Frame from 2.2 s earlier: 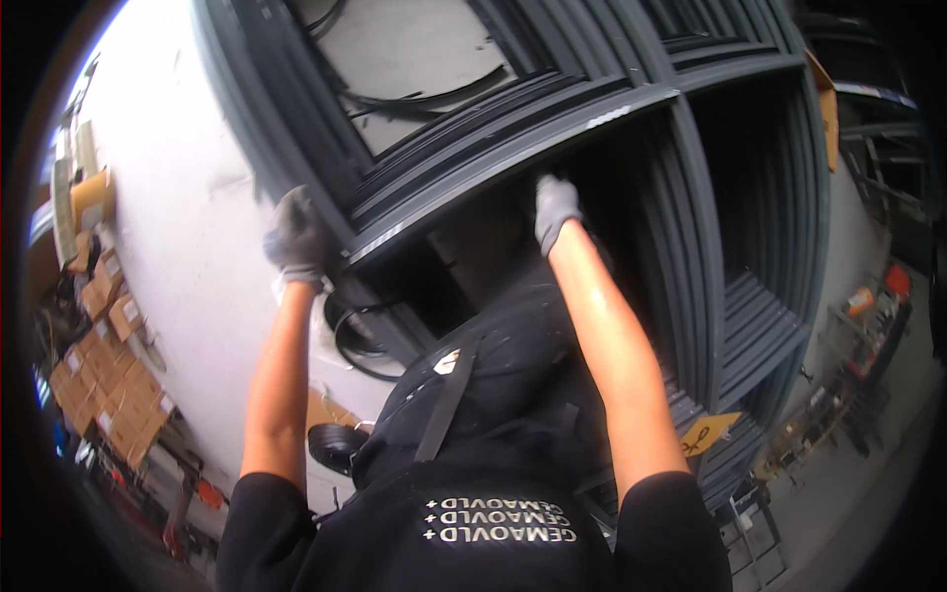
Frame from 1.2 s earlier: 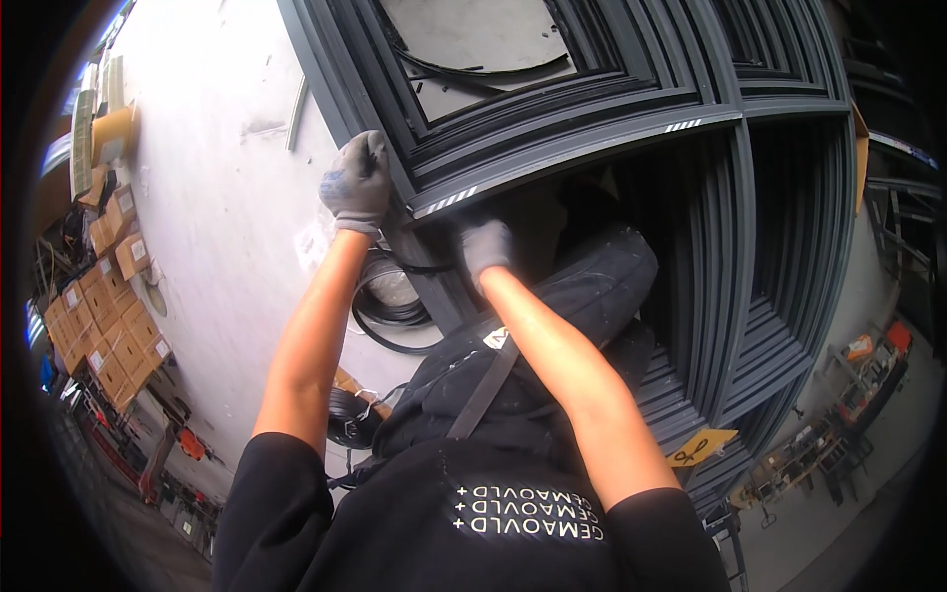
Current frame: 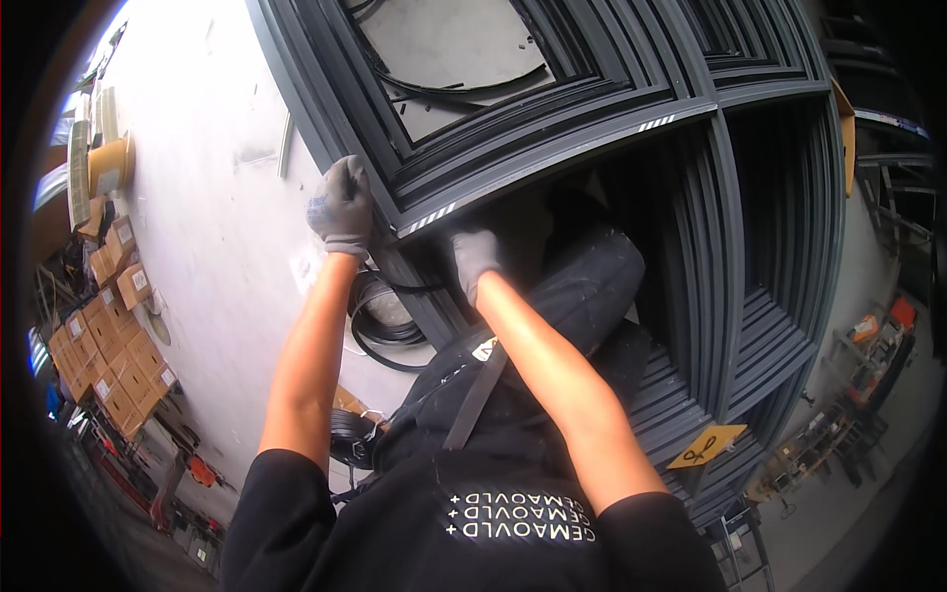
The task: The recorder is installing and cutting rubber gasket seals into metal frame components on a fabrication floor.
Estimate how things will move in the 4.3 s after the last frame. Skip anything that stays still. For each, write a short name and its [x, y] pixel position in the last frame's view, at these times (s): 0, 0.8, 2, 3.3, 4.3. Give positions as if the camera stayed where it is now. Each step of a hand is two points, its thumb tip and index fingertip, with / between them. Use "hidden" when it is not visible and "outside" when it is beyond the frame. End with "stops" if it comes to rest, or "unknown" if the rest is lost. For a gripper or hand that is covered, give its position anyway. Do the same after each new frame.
long black rubber gasket strip: [496, 203] [491, 209] [725, 412] [635, 450] [636, 439]
left hand: [356, 166]/[350, 163] [349, 172]/[346, 170] [746, 407]/[745, 400] [667, 413]/[658, 403] [678, 393]/[674, 386]
right hand: [449, 231]/[447, 231] [493, 215]/[493, 218] [702, 429]/[683, 419] [615, 490]/[610, 484] [610, 470]/[608, 465]

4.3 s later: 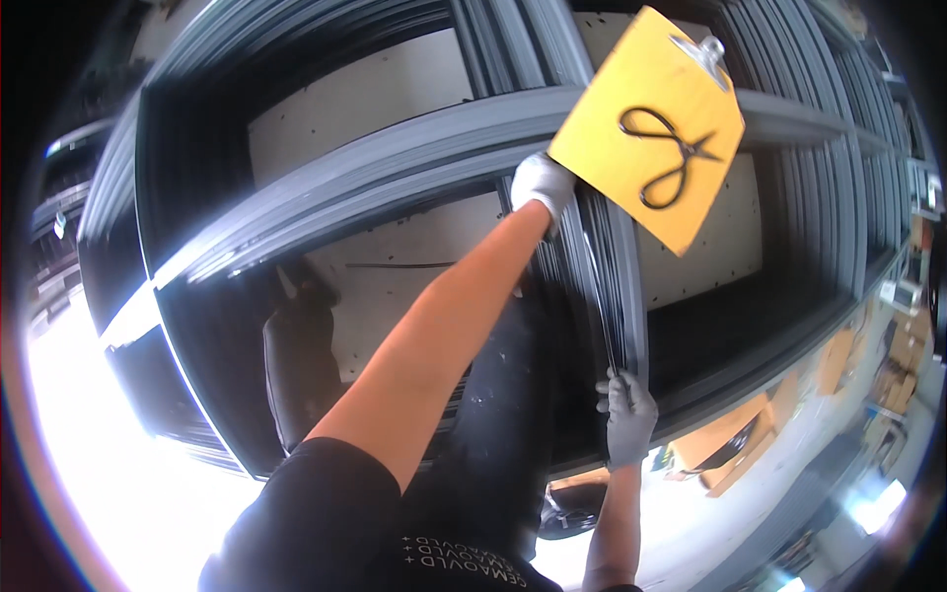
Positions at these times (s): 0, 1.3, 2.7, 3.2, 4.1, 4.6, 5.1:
yellow clipboard: [651, 130] [667, 105] [655, 120] stops
black scissors: [669, 154] [682, 134] [667, 96] stops
long black rubber gasket strip: [599, 296] [601, 286] [594, 300] [592, 314] [592, 344] [586, 354] [594, 353]
left hand: [570, 167]/[563, 167] [592, 167]/[593, 168] [573, 181]/[554, 193] [571, 207]/[560, 202] [591, 291]/[575, 279] [599, 326]/[577, 318] [599, 355]/[583, 344]
right hand: [613, 383]/[611, 374] [610, 364]/[602, 354] [610, 408]/[610, 399] [604, 406]/[599, 402] [603, 411]/[608, 401] [599, 402]/[604, 394] [603, 401]/[603, 396]

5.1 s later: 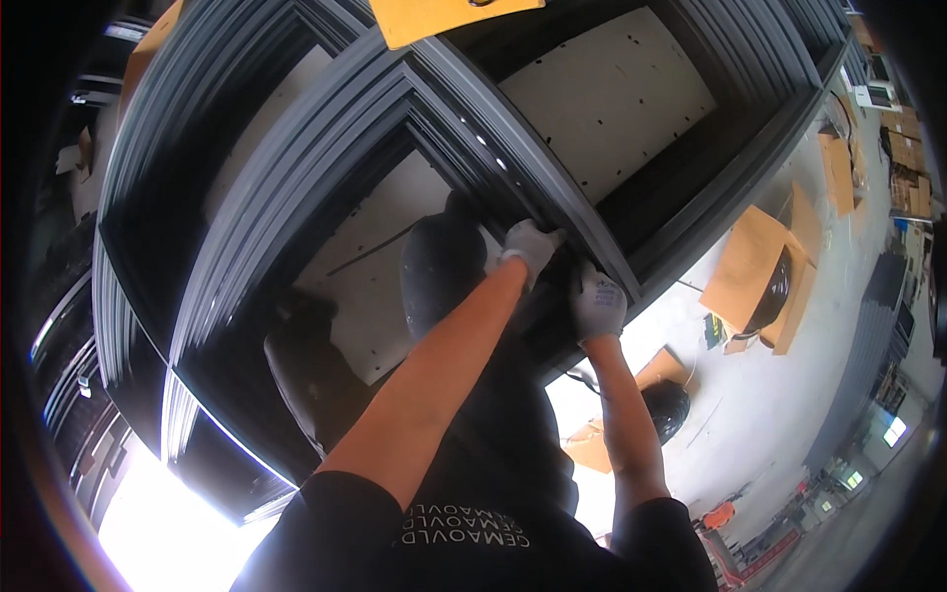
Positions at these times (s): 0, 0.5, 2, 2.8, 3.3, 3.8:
long black rubber gasket strip: [553, 234] [558, 244] [544, 210] [517, 194] [531, 209] [547, 216]
left hand: [560, 234]/[544, 233] [582, 258]/[568, 261] [471, 125]/[466, 134] [408, 58]/[426, 78] [574, 264]/[559, 261] [587, 272]/[576, 264]
right hand: [582, 274]/[584, 272] [648, 248]/[659, 236] [645, 257]/[644, 253] [638, 255]/[639, 252] [639, 249]/[637, 249] unknown

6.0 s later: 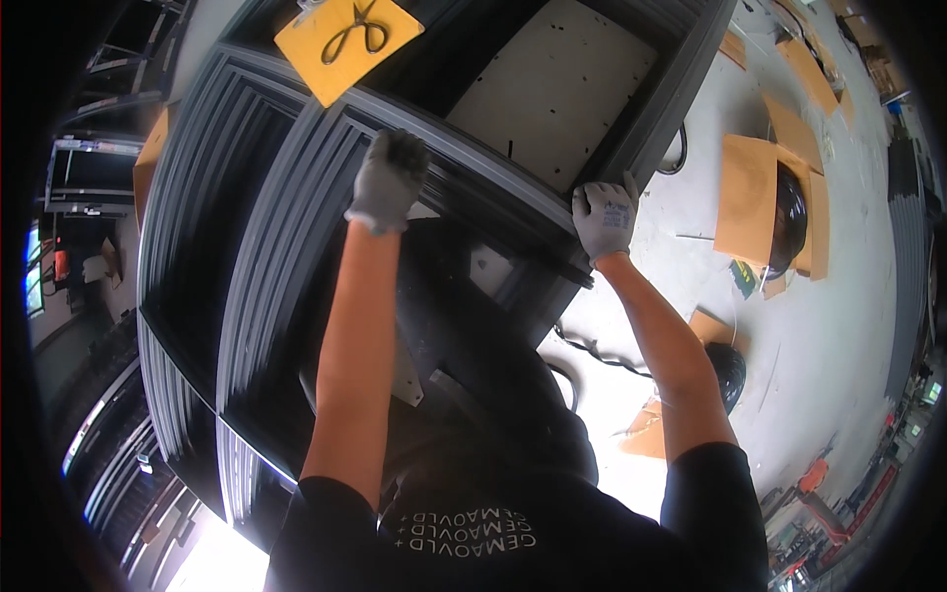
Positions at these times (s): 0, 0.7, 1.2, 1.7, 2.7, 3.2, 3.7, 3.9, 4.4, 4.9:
long black rubber gasket strip: [481, 215] [504, 201] [430, 180] [377, 265] [377, 361] [329, 349] [414, 349] [372, 385] [241, 291] [129, 208]
left hand: [381, 139]/[398, 141] [292, 370]/[298, 366] [372, 331]/[417, 311] [240, 288]/[253, 268] [249, 341]/[298, 304] [209, 352]/[216, 341] [215, 423]/[213, 417] [220, 356]/[242, 326] [199, 290]/[226, 256] [81, 200]/[115, 161]
right hand: [582, 191]/[585, 195] [534, 268]/[539, 262] [481, 223]/[465, 185] [577, 278]/[574, 252] [280, 349]/[274, 324] [348, 389]/[348, 375] [520, 183]/[518, 179] [271, 323]/[255, 304] [172, 268]/[167, 250] [97, 156]/[104, 119]

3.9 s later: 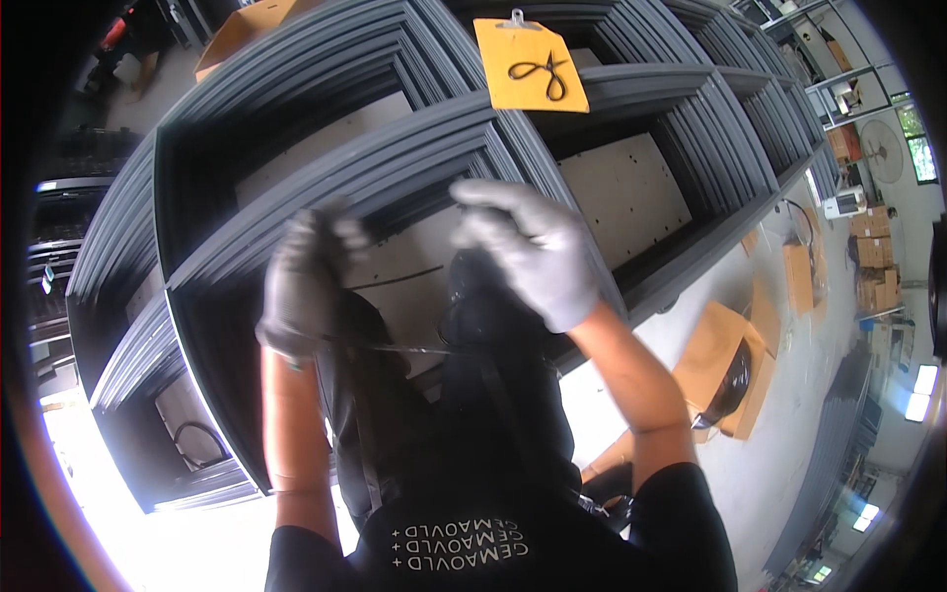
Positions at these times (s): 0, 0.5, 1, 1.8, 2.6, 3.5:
long black rubber gasket strip: [407, 349] [383, 181] [378, 13] [495, 107] [645, 28] [737, 95]
left hand: [292, 221]/[329, 213] [364, 142]/[387, 142] outside outside outside [750, 22]/[744, 27]
right hand: [472, 223]/[466, 197] [380, 98]/[371, 82] outside [638, 257]/[643, 243] [811, 143]/[790, 143] [750, 175]/[741, 183]

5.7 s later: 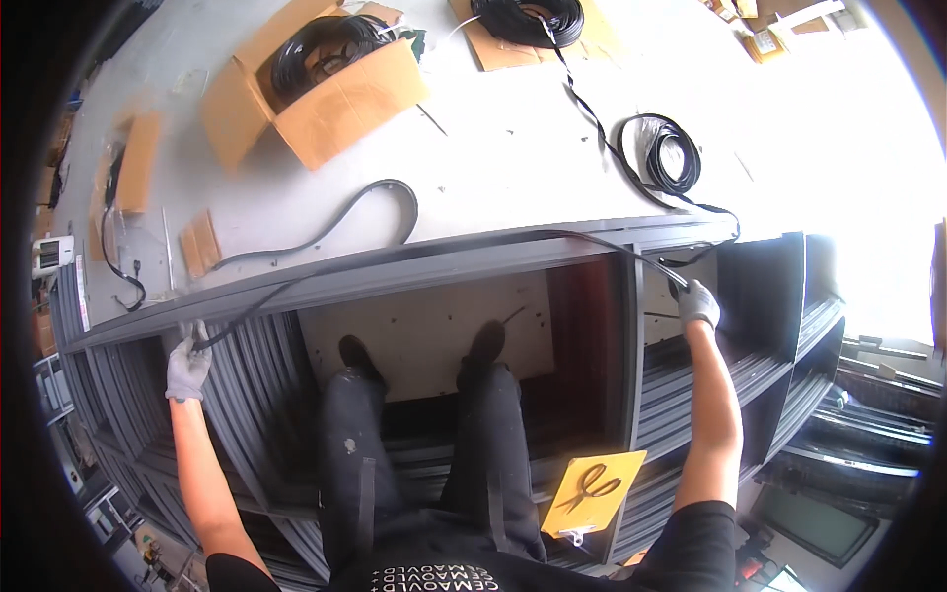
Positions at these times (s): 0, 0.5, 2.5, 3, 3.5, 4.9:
black scissors: [589, 487] [589, 487] [589, 487] [589, 487] [589, 487] [608, 482]
long black rubber gasket strip: [459, 241] [370, 256] [372, 285] [402, 269] [425, 268] [412, 224]
left hand: [188, 337]/[191, 324] [195, 333]/[198, 323] [210, 314]/[213, 314] [181, 316]/[185, 311] [190, 303]/[192, 301] [193, 292]/[195, 289]
right hand: [685, 291]/[691, 291] [614, 268]/[624, 231] [658, 246]/[655, 235] [630, 244]/[627, 235] [646, 261]/[657, 235] [596, 487]/[605, 480]

